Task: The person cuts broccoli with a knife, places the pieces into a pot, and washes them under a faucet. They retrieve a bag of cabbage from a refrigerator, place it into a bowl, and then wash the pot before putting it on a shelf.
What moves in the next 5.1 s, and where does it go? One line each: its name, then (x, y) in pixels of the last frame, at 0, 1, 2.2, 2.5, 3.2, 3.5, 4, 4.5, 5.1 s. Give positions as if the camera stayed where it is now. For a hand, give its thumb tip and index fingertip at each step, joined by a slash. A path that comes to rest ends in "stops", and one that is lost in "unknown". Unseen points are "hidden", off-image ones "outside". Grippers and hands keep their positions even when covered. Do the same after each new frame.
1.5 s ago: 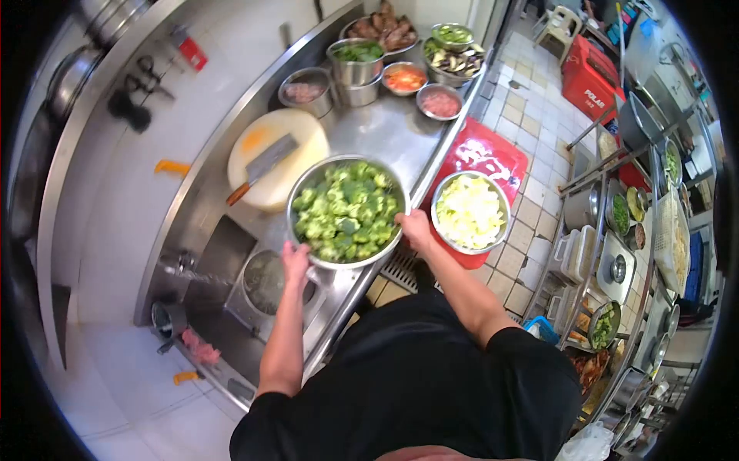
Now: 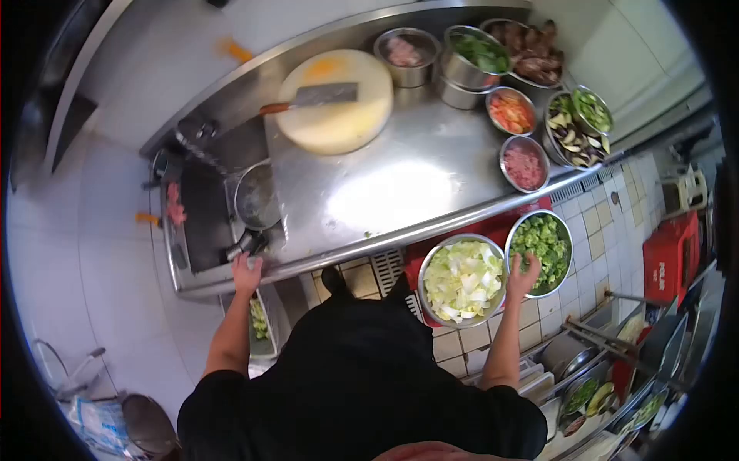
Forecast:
large stainless steel pot: (259, 196) (259, 196) (267, 201) (259, 203) (238, 194) (242, 189) (239, 201) (241, 202) (250, 193)
left hand: (259, 257)/(246, 249) (222, 247)/(221, 243) (244, 179)/(243, 189) (237, 183)/(234, 194) (221, 155)/(217, 169) (231, 154)/(227, 164) (197, 184)/(208, 192) (206, 221)/(217, 216) (213, 189)/(220, 191)
right hand: (515, 255)/(529, 251) (260, 220)/(255, 216) (310, 188)/(317, 186) stops

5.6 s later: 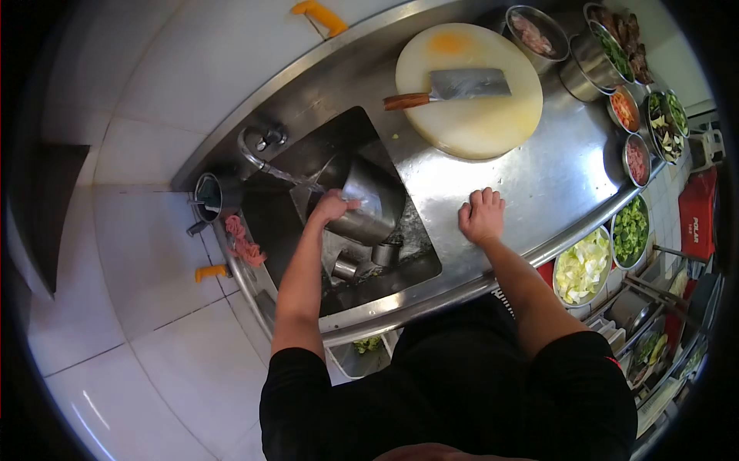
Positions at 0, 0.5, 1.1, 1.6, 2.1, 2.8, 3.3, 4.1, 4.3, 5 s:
large stainless steel pot: (363, 201) (356, 201) (355, 192) (355, 227) (355, 240) (645, 410) hidden hidden hidden hidden
left hand: (359, 201)/(352, 197) (340, 199)/(342, 194) (360, 235)/(360, 226) (310, 211)/(314, 214) (294, 274)/(307, 257) (657, 346)/(645, 347) unknown
right hand: (467, 204)/(475, 200) (468, 205)/(475, 200) (468, 205)/(476, 199) (469, 205)/(477, 199) (532, 213)/(517, 219) (606, 386)/(602, 376) (687, 343)/(691, 320) unknown

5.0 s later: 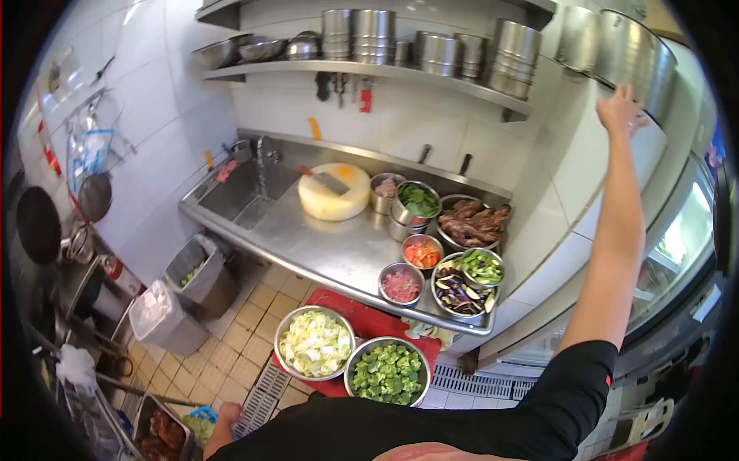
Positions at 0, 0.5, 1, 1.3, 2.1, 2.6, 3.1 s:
large stainless steel pot: (633, 63) (601, 40) hidden hidden hidden hidden hidden
left hand: (242, 407)/(243, 408) (224, 385)/(225, 390) (173, 348)/(175, 352) (177, 329)/(180, 334) (184, 239)/(184, 241) (214, 201)/(201, 203) (262, 169)/(265, 166)
right hand: (610, 99)/(624, 82) (481, 248)/(483, 259) (320, 319)/(322, 330) (305, 283)/(310, 273) (230, 208)/(229, 199) (291, 223)/(301, 216) (284, 214)/(298, 214)

